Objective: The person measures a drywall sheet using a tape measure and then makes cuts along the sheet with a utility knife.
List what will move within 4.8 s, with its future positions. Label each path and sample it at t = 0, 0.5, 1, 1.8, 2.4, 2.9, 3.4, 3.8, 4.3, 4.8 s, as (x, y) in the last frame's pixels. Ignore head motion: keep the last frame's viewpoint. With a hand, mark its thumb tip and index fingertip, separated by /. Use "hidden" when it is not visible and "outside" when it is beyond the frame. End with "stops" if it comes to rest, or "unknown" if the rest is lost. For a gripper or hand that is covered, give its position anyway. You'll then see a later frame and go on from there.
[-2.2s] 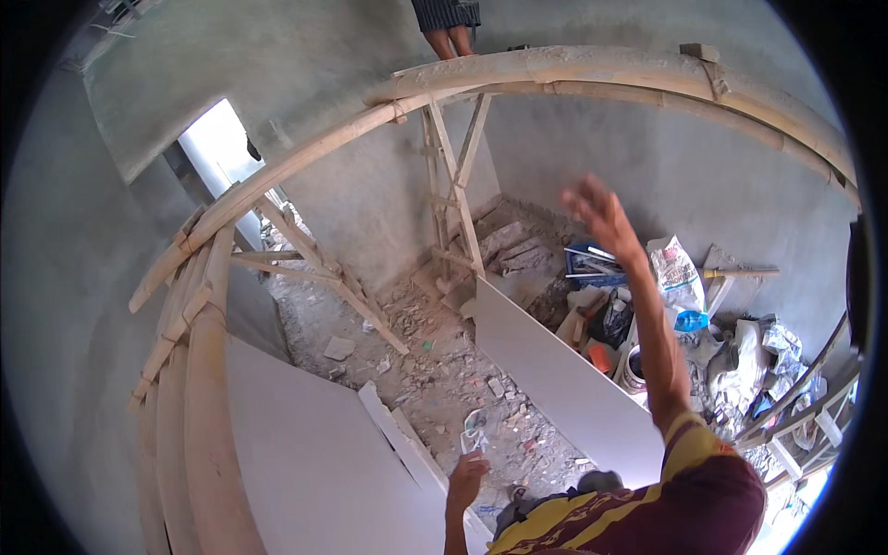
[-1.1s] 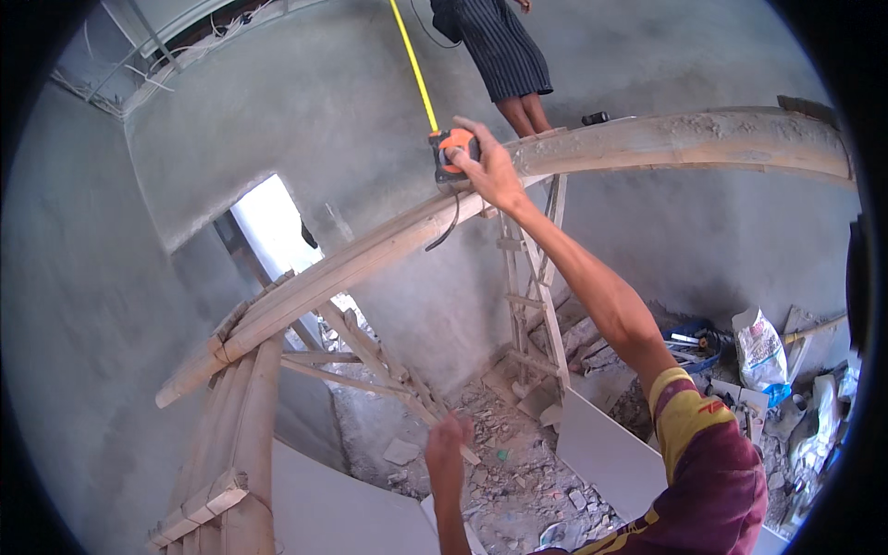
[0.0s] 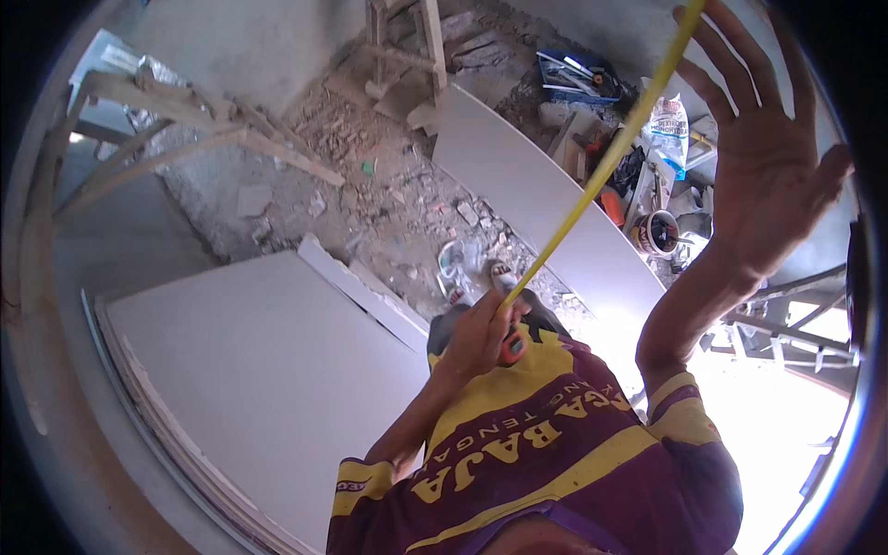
orange and black tape measure: (511, 345) (407, 403) (354, 464) (453, 396) (454, 348) (460, 309) (542, 314) (620, 349) (676, 368) (717, 370)
left hand: (499, 305)/(511, 308) (432, 396)/(434, 387) (397, 449)/(400, 454) (491, 354)/(491, 375) (472, 336)/(473, 344) (483, 310)/(477, 321) (562, 321)/(557, 318) (634, 350)/(631, 344) (689, 375)/(685, 367) (718, 379)/(717, 375)

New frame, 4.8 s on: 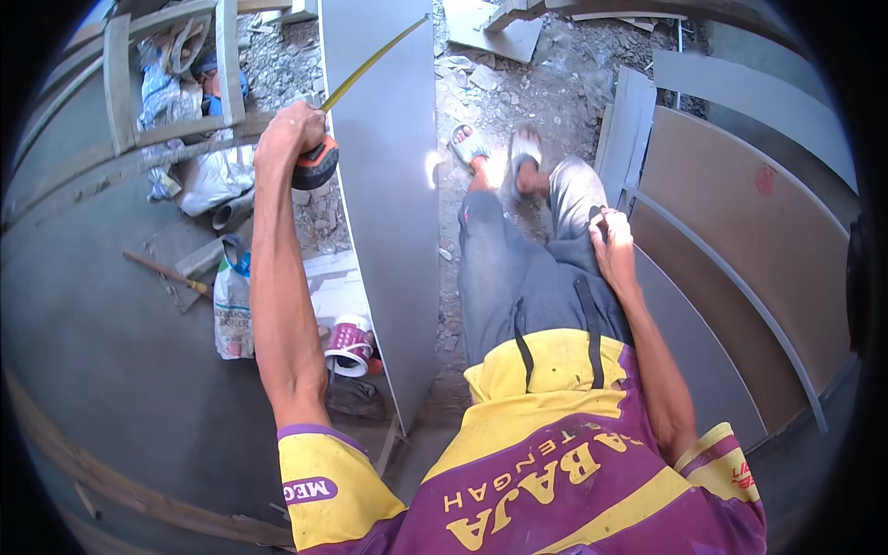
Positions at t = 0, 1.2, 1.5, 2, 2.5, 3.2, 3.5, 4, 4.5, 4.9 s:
orange and black tape measure: (315, 164) outside outside outside outside outside outside outside outside outside
left hand: (315, 125)/(313, 127) outside outside outside outside outside outside outside outside outside
right hand: (595, 227)/(601, 213) (521, 110)/(523, 100) (524, 113)/(524, 107) (524, 114)/(524, 110) (515, 91)/(519, 90) (507, 89)/(511, 87) (512, 94)/(514, 92) (513, 102)/(515, 98) (515, 112)/(517, 107) (515, 109)/(516, 105)

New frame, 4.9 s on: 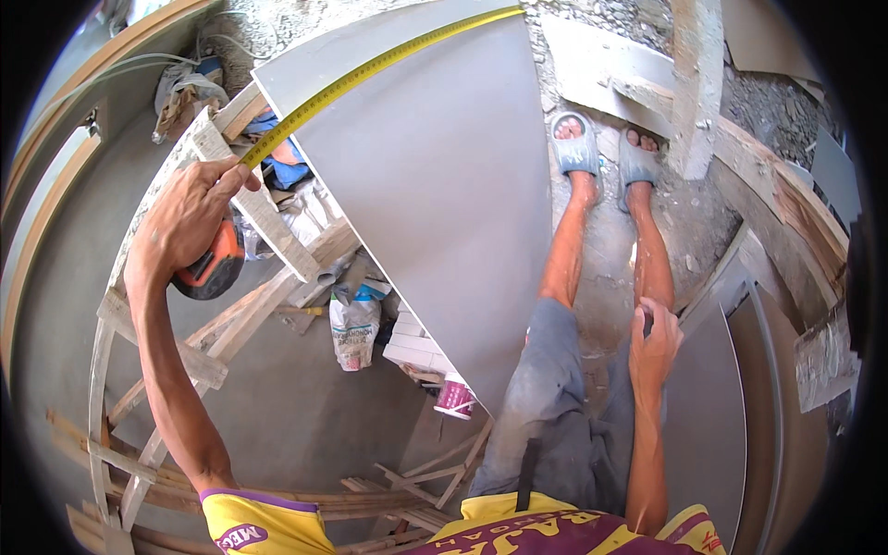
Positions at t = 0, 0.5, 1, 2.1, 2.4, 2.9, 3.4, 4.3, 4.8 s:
orange and black tape measure: (211, 259) (279, 394) (393, 398) (388, 394) (391, 396) (459, 407) (551, 497) (617, 477) (621, 404)
left hand: (240, 173)/(240, 187) (290, 322)/(296, 336) (399, 362)/(404, 359) (397, 348)/(391, 352) (399, 350)/(392, 354) (455, 376)/(456, 377) (551, 475)/(560, 470) (611, 457)/(620, 451) (613, 379)/(619, 373)
right hand: (642, 314)/(646, 301) (662, 316)/(667, 303) (659, 337)/(664, 324) (640, 356)/(643, 347) (643, 357)/(647, 347) (646, 357)/(649, 348) (622, 283)/(622, 255) (556, 257)/(538, 227) (504, 191)/(526, 148)

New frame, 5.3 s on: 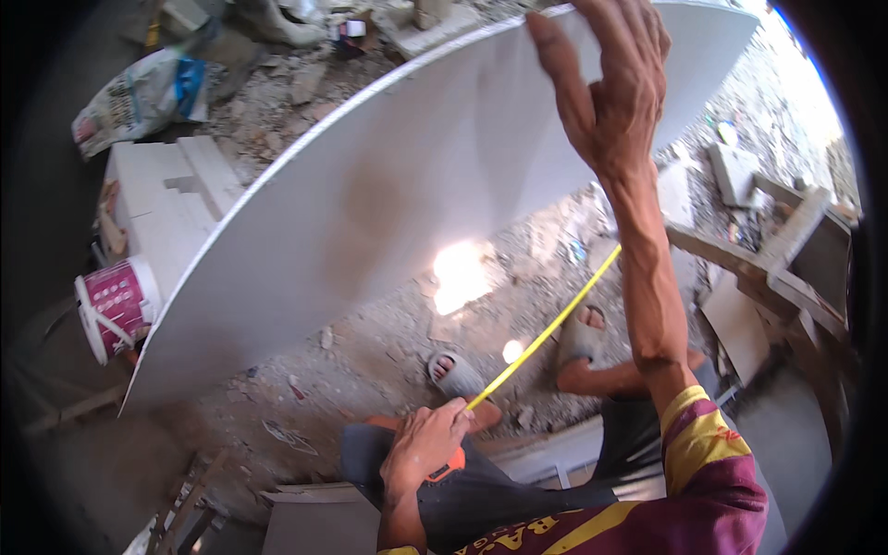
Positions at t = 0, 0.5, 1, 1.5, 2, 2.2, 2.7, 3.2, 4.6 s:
orange and black tape measure: (445, 465) (439, 398) (397, 406) (381, 417) (402, 424) (409, 419) (411, 436) (410, 418) (419, 410)
long grey drywall sheet: (409, 180) (325, 252) (309, 270) (308, 270) (308, 279) (313, 276) (452, 178) (469, 180) (480, 167)
left hand: (466, 416)/(462, 416) (436, 361)/(432, 358) (419, 366)/(414, 371) (408, 373)/(408, 381) (433, 380)/(428, 387) (438, 376)/(433, 383) (428, 384)/(422, 391) (427, 370)/(421, 377) (439, 360)/(431, 367)
right hand: (537, 20)/outside (416, 94)/(412, 51) (387, 58)/(400, 45) (382, 52)/(399, 34) (369, 53)/(385, 35) (384, 63)/(397, 42) (328, 81)/(352, 69) (326, 76)/(352, 61) (328, 81)/(346, 61)

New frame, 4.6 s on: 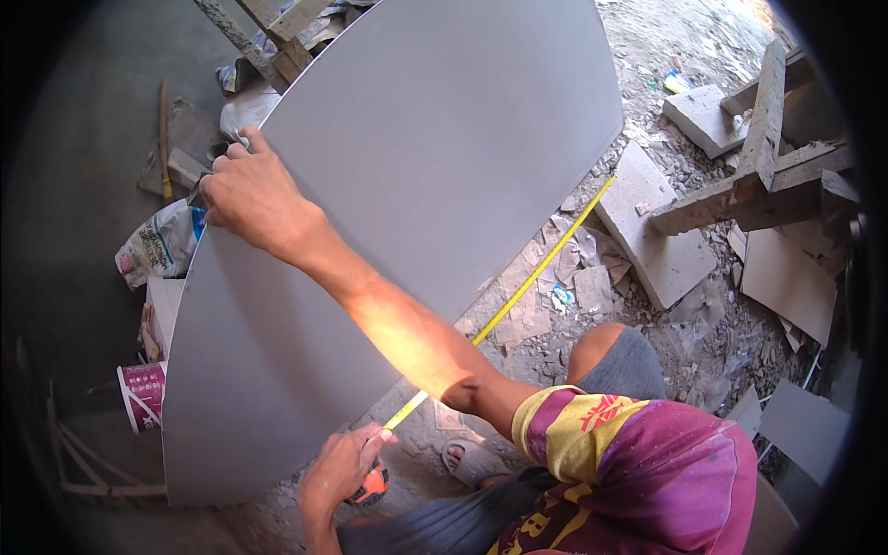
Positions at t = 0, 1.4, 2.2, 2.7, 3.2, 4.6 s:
orange and black tape measure: (369, 483) (370, 486) (370, 489) (373, 493) (369, 491) (374, 464)
long grey drywall sheet: (382, 243) (363, 244) (273, 380) (272, 389) (360, 278) (382, 249)
left hand: (382, 433)/(387, 443) (383, 434)/(387, 442) (375, 439)/(385, 445) (377, 446)/(386, 448) (376, 445)/(383, 451) (387, 417)/(392, 421)
right hand: (213, 218)/(222, 201) (216, 215)/(227, 201) (231, 195)/(238, 180) (237, 200)/(237, 178) (227, 209)/(221, 185) (216, 228)/(219, 207)

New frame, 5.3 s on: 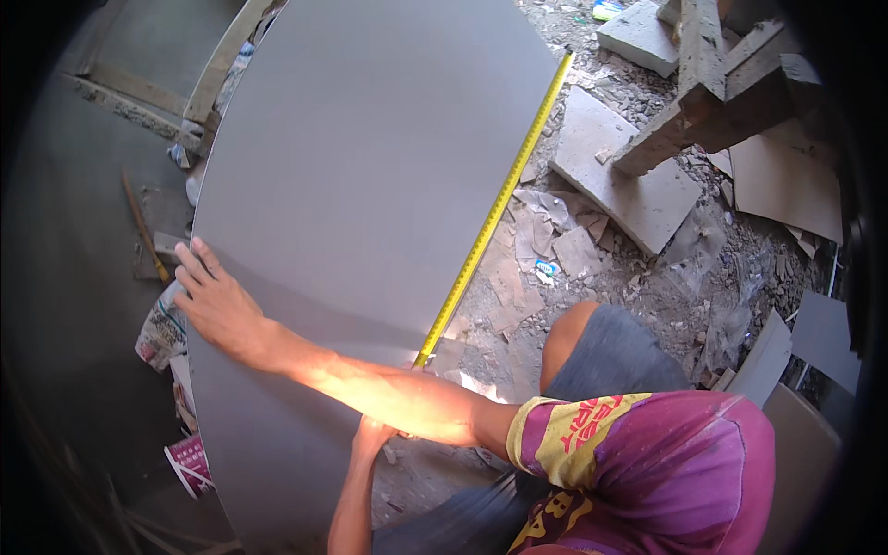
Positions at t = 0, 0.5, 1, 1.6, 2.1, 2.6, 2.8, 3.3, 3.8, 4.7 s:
orange and black tape measure: (407, 432) (446, 366) (453, 362) (462, 341) (467, 334) (442, 380) (414, 421) (339, 522) (261, 535) (298, 539)
long grey drywall sheet: (347, 243) (341, 236) (346, 249) (347, 246) (341, 254) (306, 400) (299, 400) (327, 408) (288, 469) (298, 489)
left hand: (410, 400)/(405, 388) (444, 331)/(452, 339) (450, 325)/(458, 332) (461, 300)/(468, 310) (463, 294)/(470, 300) (450, 353)/(457, 345) (415, 398)/(425, 397) (328, 490)/(318, 483) (256, 509)/(224, 488) (288, 515)/(284, 499)
right hand: (194, 310)/(186, 295) (198, 311)/(189, 297) (199, 309)/(192, 297) (195, 312)/(188, 296) (198, 307)/(187, 286) (232, 273)/(213, 256) (228, 254)/(216, 233) (280, 231)/(262, 211) (331, 243)/(330, 234) (307, 317)/(314, 316)

